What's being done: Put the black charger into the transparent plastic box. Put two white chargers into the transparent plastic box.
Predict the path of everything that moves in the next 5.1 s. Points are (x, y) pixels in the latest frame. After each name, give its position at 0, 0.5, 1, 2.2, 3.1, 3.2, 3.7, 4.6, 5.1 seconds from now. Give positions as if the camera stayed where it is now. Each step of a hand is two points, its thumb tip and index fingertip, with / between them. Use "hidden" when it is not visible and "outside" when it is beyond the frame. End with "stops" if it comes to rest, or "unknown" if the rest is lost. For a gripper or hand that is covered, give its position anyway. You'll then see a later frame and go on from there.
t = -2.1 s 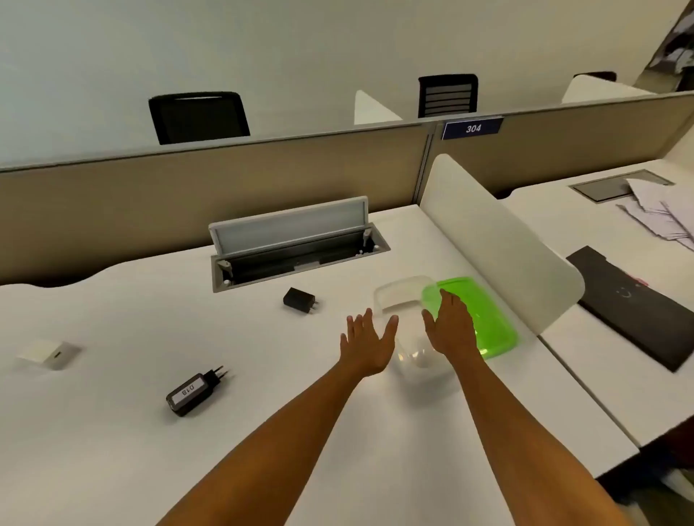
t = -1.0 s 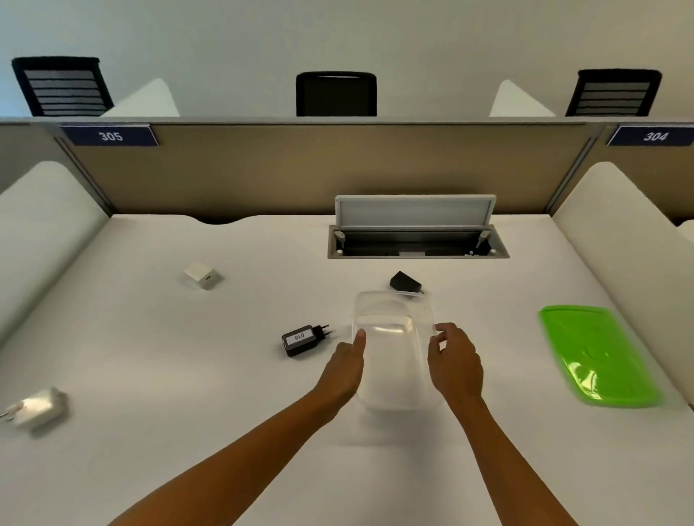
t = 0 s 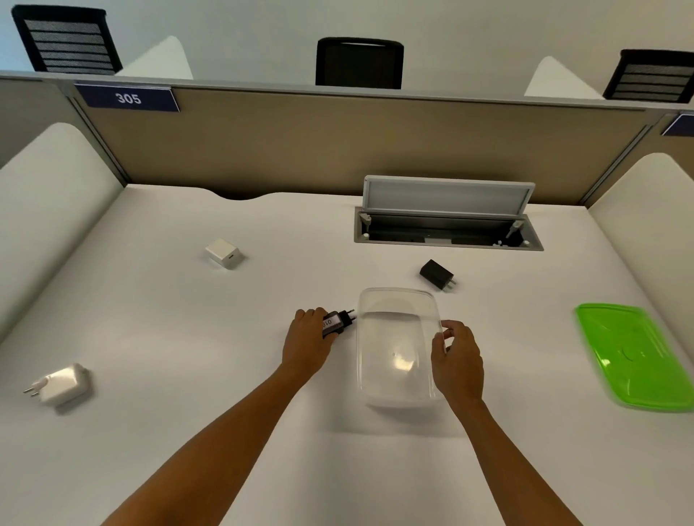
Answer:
transparent plastic box: (398, 346) (356, 337) (339, 327) (339, 330) (341, 326) (340, 326) (337, 327) (336, 325) (323, 332)
black charger with white label: (333, 323) (296, 308) (338, 342) (338, 371) stops
small black charger: (436, 273) (436, 273) (436, 273) (436, 273) (427, 275) (426, 277) (344, 316) (334, 351) (336, 350)
left hand: (333, 331)/(323, 320) (300, 307)/(292, 305) (356, 334)/(332, 334) (302, 314)/(297, 305) (294, 320)/(306, 315) (295, 320)/(306, 315) (295, 318)/(308, 315) (286, 317)/(294, 312) (196, 344)/(173, 331)
right hand: (441, 335)/(442, 326) (399, 324)/(400, 319) (374, 319)/(378, 320) (372, 318)/(377, 318) (425, 282)/(433, 266) (423, 283)/(432, 267) (344, 320)/(345, 298) (341, 341)/(334, 330) (272, 283)/(269, 277)

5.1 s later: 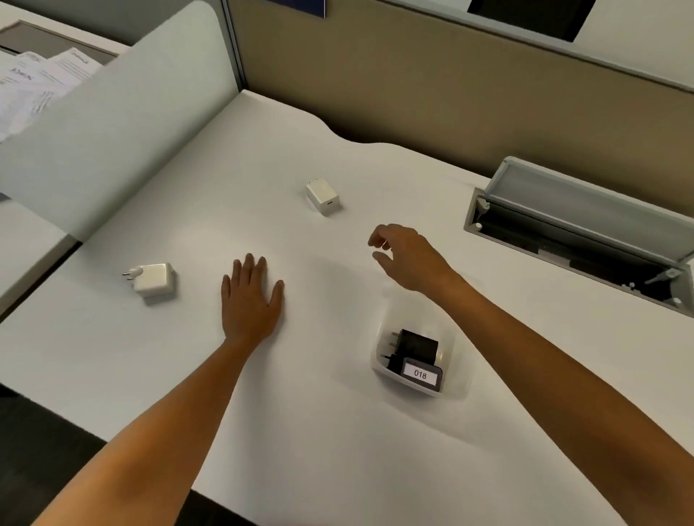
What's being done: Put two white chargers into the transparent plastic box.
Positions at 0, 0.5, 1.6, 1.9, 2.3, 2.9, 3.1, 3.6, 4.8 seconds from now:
transparent plastic box: (418, 338) (418, 338) (418, 338) (418, 338) (418, 338) (418, 338) (418, 338) (418, 338) (441, 332)
small white charger: (322, 196) (318, 190) (430, 315) (422, 320) stops
white charger with round pins: (153, 279) (153, 279) (153, 279) (153, 279) (153, 279) (162, 280) (158, 278) (258, 296) (438, 299)
left hand: (276, 284)/(258, 263) (276, 280)/(258, 255) (284, 283)/(271, 257) (284, 282)/(271, 257) (283, 283)/(272, 260) (166, 305)/(154, 269) (166, 301)/(144, 267) (271, 312)/(248, 286) (430, 297)/(443, 289)
right hand: (376, 253)/(374, 245) (310, 204)/(330, 178) (430, 334)/(427, 300) (427, 337)/(420, 305) (460, 314)/(459, 291) (457, 337)/(468, 312) (455, 338)/(468, 313) (479, 347)/(489, 332) (475, 354)/(485, 336)

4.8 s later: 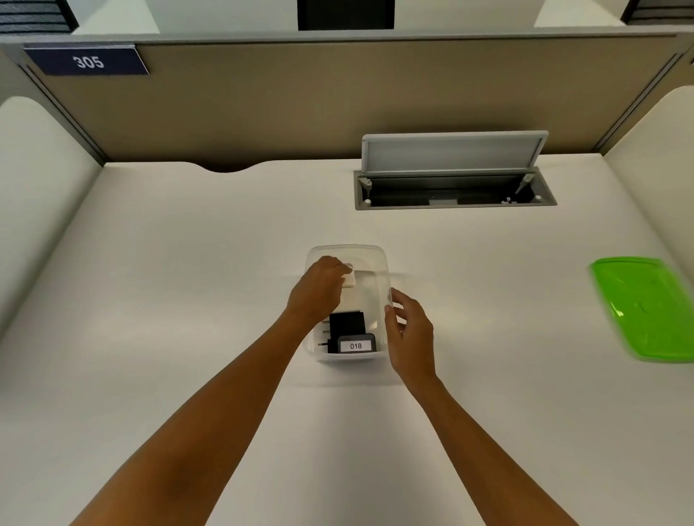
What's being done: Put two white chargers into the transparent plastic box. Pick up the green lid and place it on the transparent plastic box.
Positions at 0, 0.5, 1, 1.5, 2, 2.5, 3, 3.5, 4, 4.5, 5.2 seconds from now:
transparent plastic box: (348, 303) (352, 306) (352, 306) (352, 306) (352, 306) (352, 306) (352, 306) (346, 314) (346, 314) (346, 315) (354, 332)
green plastic lid: (646, 308) (646, 308) (646, 308) (638, 312) (540, 299) (423, 242) (356, 298) (346, 300) (346, 302) (346, 303) (353, 325)
left hand: (339, 278)/(348, 266) (349, 277)/(348, 254) (451, 300)/(454, 275) (441, 302)/(447, 280) (398, 291)/(401, 269) (350, 273)/(351, 264) (319, 309)/(307, 292) (312, 314)/(295, 309) (313, 340)/(308, 337) (313, 339)/(311, 339) (310, 325)/(306, 338)
right hand: (388, 308)/(392, 290) (464, 312)/(465, 300) (581, 327)/(601, 310) (582, 327)/(583, 315) (516, 317)/(516, 300) (470, 246)/(476, 235) (389, 297)/(395, 283) (377, 311)/(390, 287) (375, 326)/(393, 305) (379, 342)/(383, 341) (412, 321)/(405, 309)

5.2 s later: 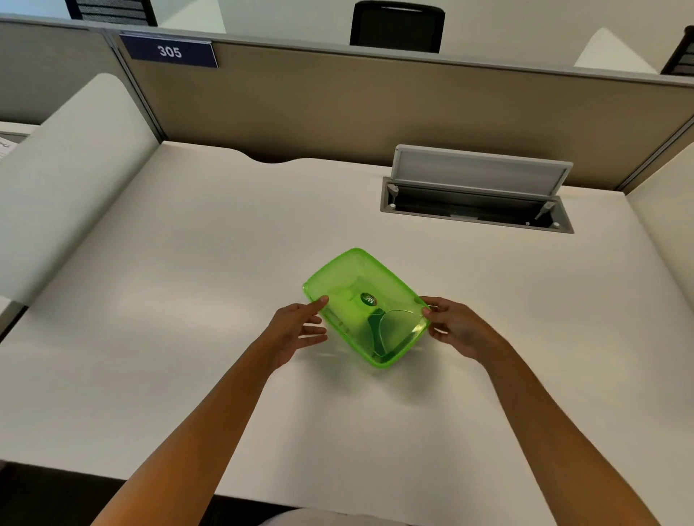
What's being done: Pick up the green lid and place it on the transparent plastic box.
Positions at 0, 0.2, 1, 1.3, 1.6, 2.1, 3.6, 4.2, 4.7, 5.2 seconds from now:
transparent plastic box: (365, 312) (374, 309) (379, 313) (376, 311) (376, 310) (377, 309) (379, 309) (379, 305) (387, 247) (390, 217)
green plastic lid: (365, 307) (374, 304) (379, 310) (376, 307) (376, 306) (376, 305) (378, 306) (378, 303) (385, 245) (388, 217)
left hand: (327, 301)/(320, 315) (322, 287)/(316, 307) (330, 317)/(319, 341) (327, 269)/(321, 297) (334, 259)/(320, 284) (332, 259)/(325, 283) (331, 289)/(328, 273) (327, 285)/(334, 282) (339, 229)/(340, 229) (346, 204)/(347, 205)
right hand: (420, 313)/(415, 302) (428, 304)/(420, 293) (434, 282)/(426, 291) (429, 272)/(422, 279) (430, 271)/(422, 282) (430, 271)/(425, 286) (425, 296)/(427, 280) (432, 291)/(436, 285) (435, 233)/(435, 229) (436, 204)/(437, 202)

